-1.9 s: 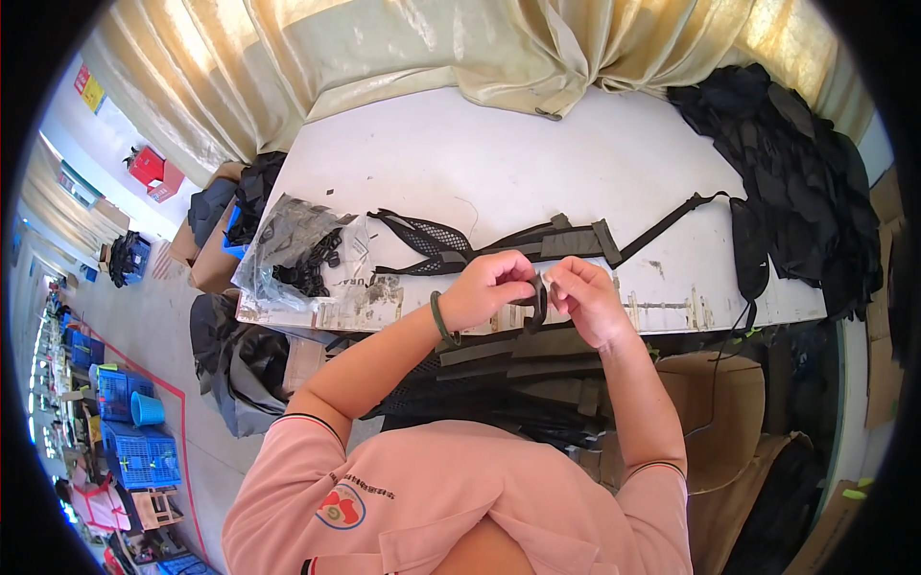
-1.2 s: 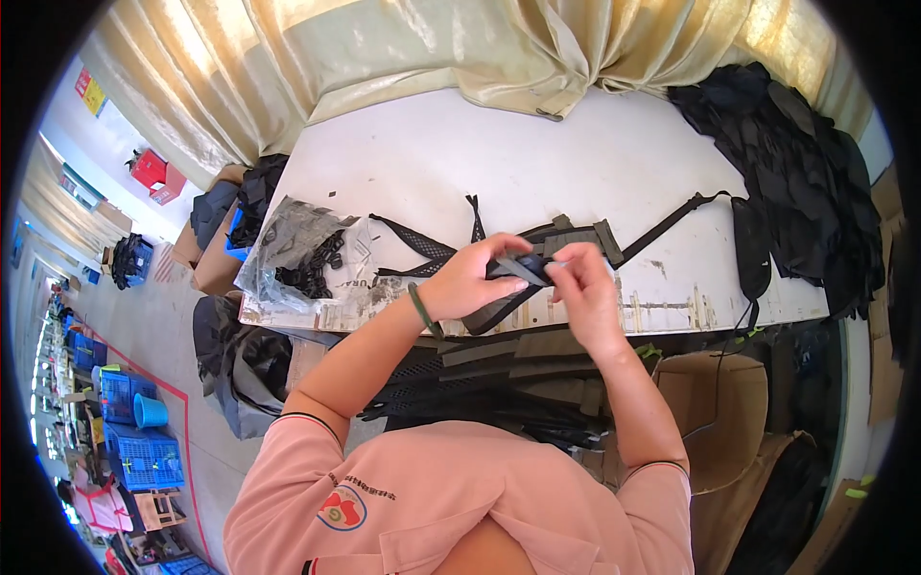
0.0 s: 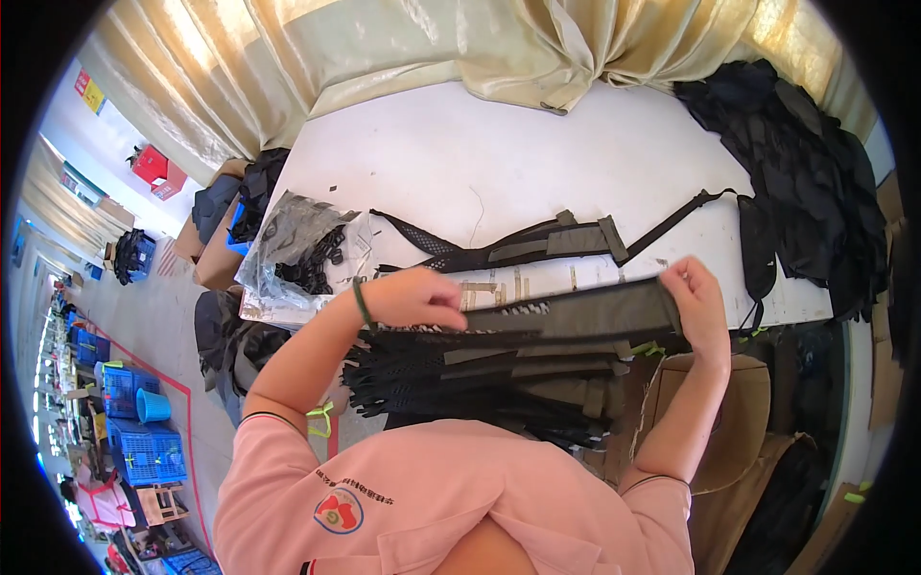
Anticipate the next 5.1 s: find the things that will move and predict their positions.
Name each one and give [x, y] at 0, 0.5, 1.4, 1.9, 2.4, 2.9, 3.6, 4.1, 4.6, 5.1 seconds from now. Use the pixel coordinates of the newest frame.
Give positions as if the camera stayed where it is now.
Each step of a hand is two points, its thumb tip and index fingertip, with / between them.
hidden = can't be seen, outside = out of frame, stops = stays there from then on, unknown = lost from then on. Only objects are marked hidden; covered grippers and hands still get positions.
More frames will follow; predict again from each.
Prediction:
black and olive mesh shoulder strap: [544, 316] [507, 339] hidden hidden hidden hidden hidden hidden hidden hidden
black and olive mesh shoulder strap: [507, 254] [510, 251] [488, 318] [509, 308] [497, 311] [495, 333] [514, 343] [501, 344] hidden hidden
black and olive mesh shoulder strap: [497, 243] [497, 243] [497, 243] [497, 243] [497, 243] [497, 243] [497, 243] [482, 251] [459, 248] [420, 337]
left hand: [468, 330]/[457, 315] [506, 311]/[502, 298] [571, 286]/[554, 281] [569, 326]/[550, 315] [541, 280]/[553, 283] [552, 302]/[555, 296] [459, 378]/[447, 364] [480, 321]/[468, 311] [507, 266]/[504, 238] [547, 257]/[539, 266]
right hand: [661, 281]/[665, 284] [610, 244]/[621, 237] [581, 282]/[578, 262] [585, 283]/[589, 292] [573, 319]/[562, 314] [589, 292]/[598, 284] [634, 344]/[644, 347] [563, 252]/[577, 239] [564, 254]/[576, 249] [561, 266]/[553, 238]

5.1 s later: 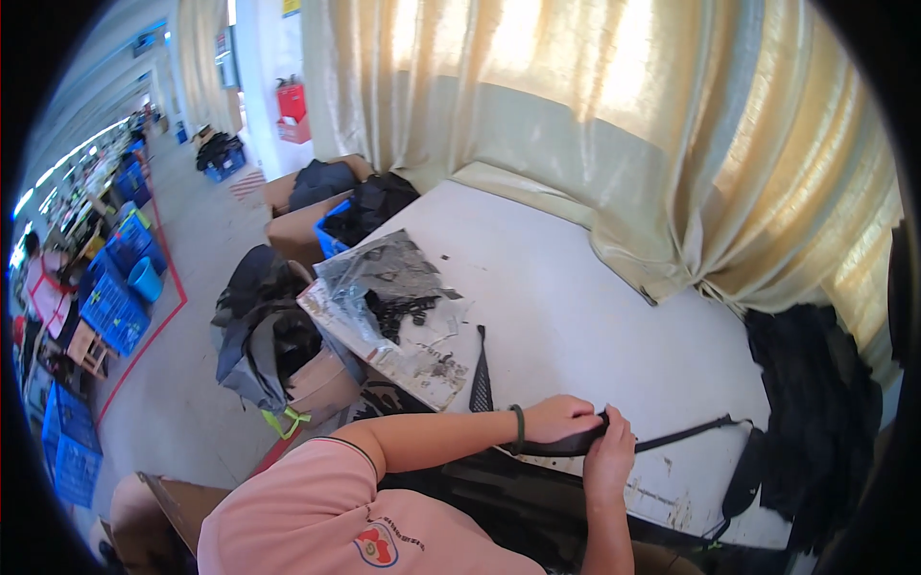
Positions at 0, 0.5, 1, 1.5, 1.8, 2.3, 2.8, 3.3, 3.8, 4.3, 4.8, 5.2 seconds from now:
black and olive mesh shoulder strap: [511, 443] [507, 449] [507, 441] [501, 454] [501, 451] [516, 455] [501, 467] hidden hidden hidden hidden hidden
stack of black and olive mesh straps: [497, 496] [497, 496] [497, 496] [497, 496] [497, 496] [497, 496] [497, 496] [458, 484] [449, 473] [487, 447] [597, 318] [585, 322]
left hand: [600, 423]/[587, 426] [587, 448]/[579, 436] [581, 456]/[578, 445] [599, 439]/[606, 439] [586, 448]/[596, 444] [591, 453]/[569, 452] [482, 463]/[476, 454] [452, 523]/[458, 530] [461, 496]/[481, 496] [514, 465]/[541, 466] [593, 369]/[597, 374] [552, 405]/[560, 413]
right hand: [605, 434]/[613, 411] [602, 431]/[603, 430] [599, 442]/[594, 453] [599, 478]/[593, 446] [603, 453]/[606, 454] [597, 460]/[600, 457] [601, 493]/[619, 476] [497, 493]/[512, 461] [482, 491]/[500, 464] [539, 480]/[562, 427] [614, 356]/[629, 315] [612, 357]/[616, 321]

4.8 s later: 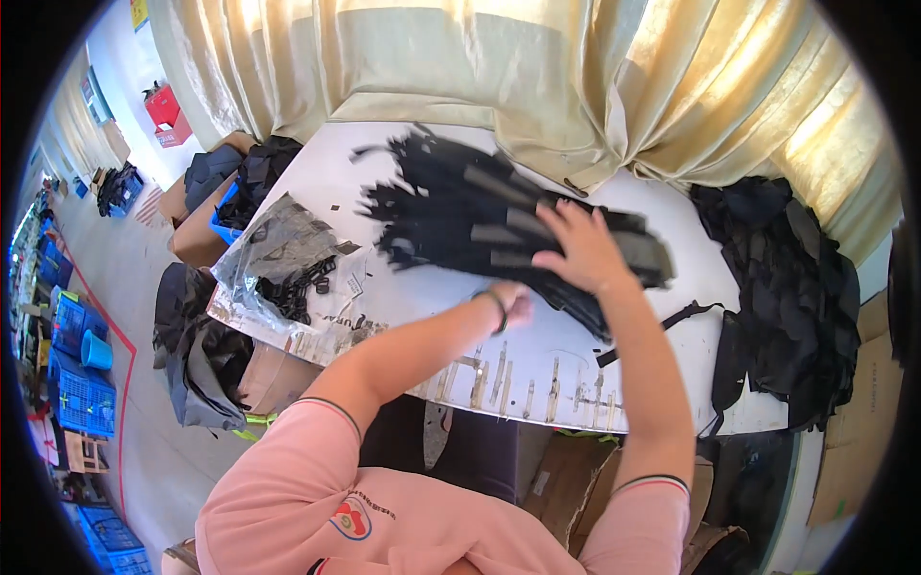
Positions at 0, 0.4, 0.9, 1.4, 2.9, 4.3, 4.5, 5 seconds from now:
black and olive mesh shoulder strap: hidden hidden [504, 341] [517, 350] [508, 383] [521, 396] [522, 398] [521, 390]
black and olive mesh shoulder strap: hidden hidden hidden [524, 339] [496, 349] stops
small black plastic buckle: hidden hidden hidden hidden [322, 289] [433, 357] stops
left hand: [524, 282]/[531, 285] [488, 336]/[501, 342] [456, 315]/[466, 305] [440, 328]/[445, 322] [334, 286]/[330, 281] [423, 370]/[430, 354] [424, 371]/[431, 357] [421, 354]/[429, 351]
right hand: [540, 268]/[546, 216] [542, 264]/[535, 223] [559, 363]/[539, 338] [474, 344]/[474, 313] [420, 373]/[420, 370] [442, 365]/[436, 366] stops

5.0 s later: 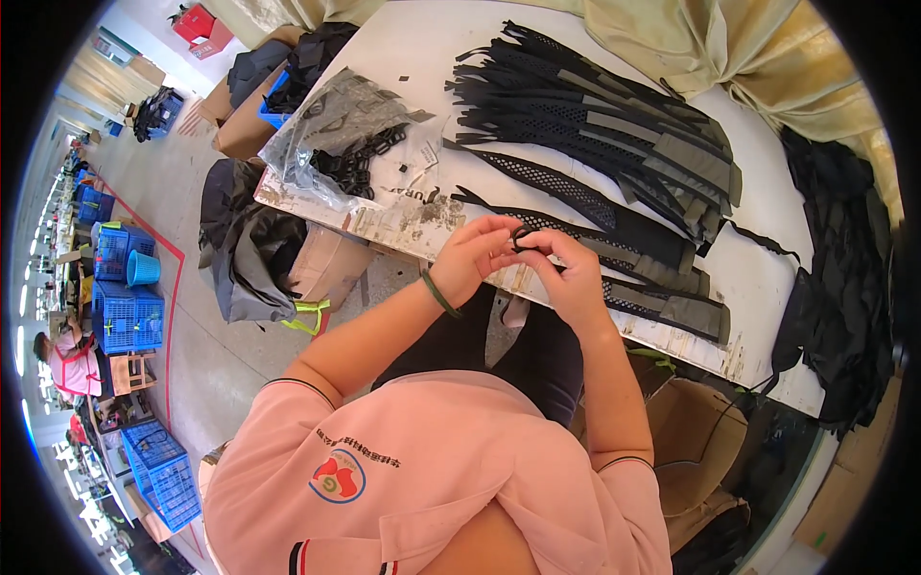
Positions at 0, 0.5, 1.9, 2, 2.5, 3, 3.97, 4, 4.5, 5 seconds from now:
black and olive mesh shoulder strap: [616, 293] [606, 285] [616, 296] [614, 305] [503, 360] stops
black and olive mesh shoulder strap: [594, 244] [594, 244] [594, 244] [594, 244] [582, 241] [574, 266] [592, 275] [593, 276] [603, 288] [606, 287]
small black plastic buckle: [520, 239] [524, 247] [522, 270] [514, 271] hidden hidden hidden hidden hidden hidden
small black plastic buckle: hidden hidden hidden hidden hidden hidden [446, 188] [452, 193] [487, 227] [497, 230]
left hand: [506, 236]/[516, 233] [517, 235]/[513, 234] [522, 284]/[520, 261] [513, 285]/[509, 267] [417, 283]/[410, 262] [454, 203]/[452, 204] [436, 180]/[441, 176] [442, 186]/[448, 182] [474, 214]/[485, 220] [487, 216]/[488, 228]
right hand: [528, 256]/[527, 250] [525, 261]/[534, 248] [531, 242]/[530, 233] [536, 237]/[535, 225] [486, 220]/[492, 212] [471, 231]/[467, 210] [487, 225]/[482, 222] [489, 225]/[483, 222] [507, 235]/[497, 237] [508, 242]/[501, 244]

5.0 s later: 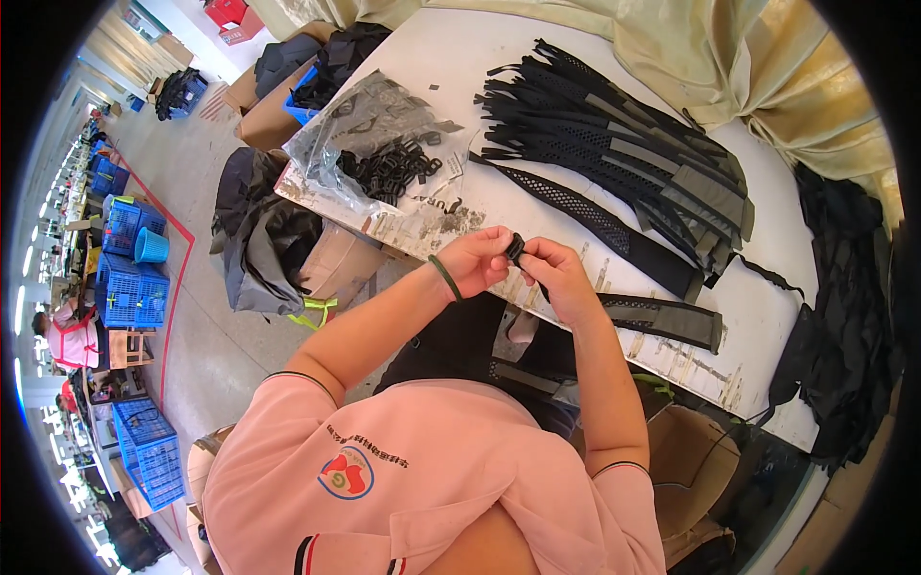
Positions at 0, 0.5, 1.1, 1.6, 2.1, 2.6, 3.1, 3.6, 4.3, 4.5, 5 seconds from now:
stack of black and olive mesh straps: [619, 144] [619, 144] [619, 144] [619, 144] [619, 144] [619, 144] [619, 144] [619, 144] [618, 140] [606, 165] [596, 191]
black and olive mesh shoulder strap: [616, 310] [615, 296] [625, 303] [620, 313] [614, 291] [611, 285] [610, 303] [527, 358] stops
black and olive mesh shoulder strap: [597, 220] [597, 220] [597, 220] [597, 220] [597, 220] [597, 220] [597, 220] [590, 223] [612, 227] [612, 227] [560, 278]
small black plastic buckle: [515, 247] [517, 246] [517, 262] [523, 259] [527, 255] [540, 262] [519, 293] hidden hidden hidden hidden
left hand: [506, 233]/[506, 244] [511, 234]/[513, 244] [515, 247]/[517, 253] [520, 243]/[519, 251] [526, 241]/[524, 242] [532, 268]/[533, 258] [514, 311]/[517, 290] [445, 307]/[442, 282] [556, 277]/[569, 235] [546, 294]/[562, 258] [527, 300]/[542, 275]
right hand: [525, 260]/[517, 261] [533, 261]/[532, 251] [531, 275]/[528, 268] [532, 272]/[531, 262] [532, 273]/[539, 260] [537, 268]/[556, 263] [552, 256]/[548, 262] [613, 249]/[614, 240] [624, 130]/[647, 121] [616, 157]/[638, 142] [578, 261]/[589, 236]

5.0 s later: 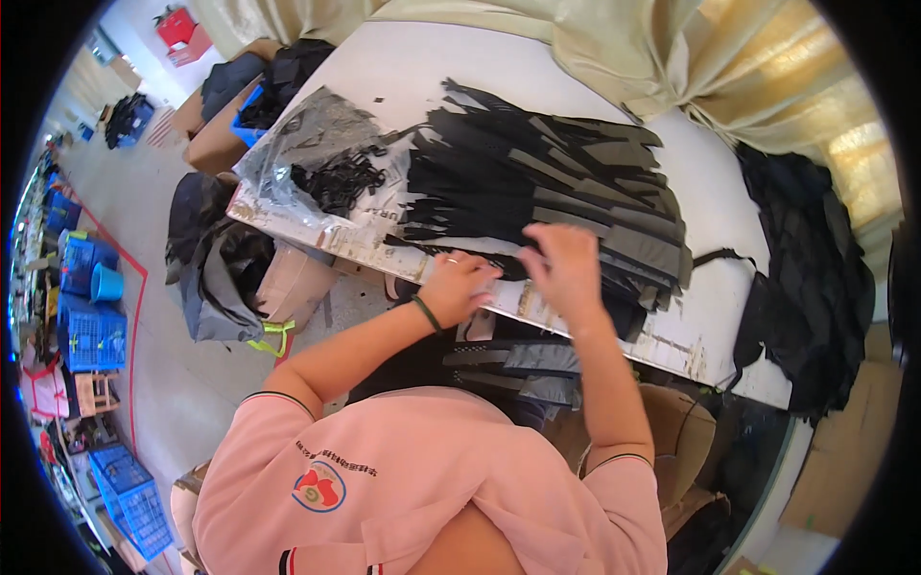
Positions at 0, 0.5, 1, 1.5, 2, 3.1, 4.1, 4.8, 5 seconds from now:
black and olive mesh shoulder strap: [518, 269] [538, 303] [522, 299] [519, 294] [526, 321] [548, 336] [537, 299] [542, 310] [499, 356]
small black plastic buckle: hidden hidden hidden [388, 175] [439, 235] [457, 257] [467, 272] [462, 303] [404, 316]
left hand: [484, 298]/[496, 273] [446, 263]/[451, 254] [441, 276]/[436, 274] [393, 185]/[387, 175] [437, 242]/[440, 230] [443, 267]/[450, 257] [460, 274]/[458, 264] [464, 317]/[463, 298] [407, 329]/[407, 318]
right hand: [531, 254]/[540, 230] [562, 300]/[560, 293] [459, 280]/[458, 254] [447, 272]/[445, 270] [451, 253]/[442, 255] [468, 260]/[466, 252] [464, 281]/[480, 269] [478, 272]/[479, 274] [533, 237]/[540, 219]

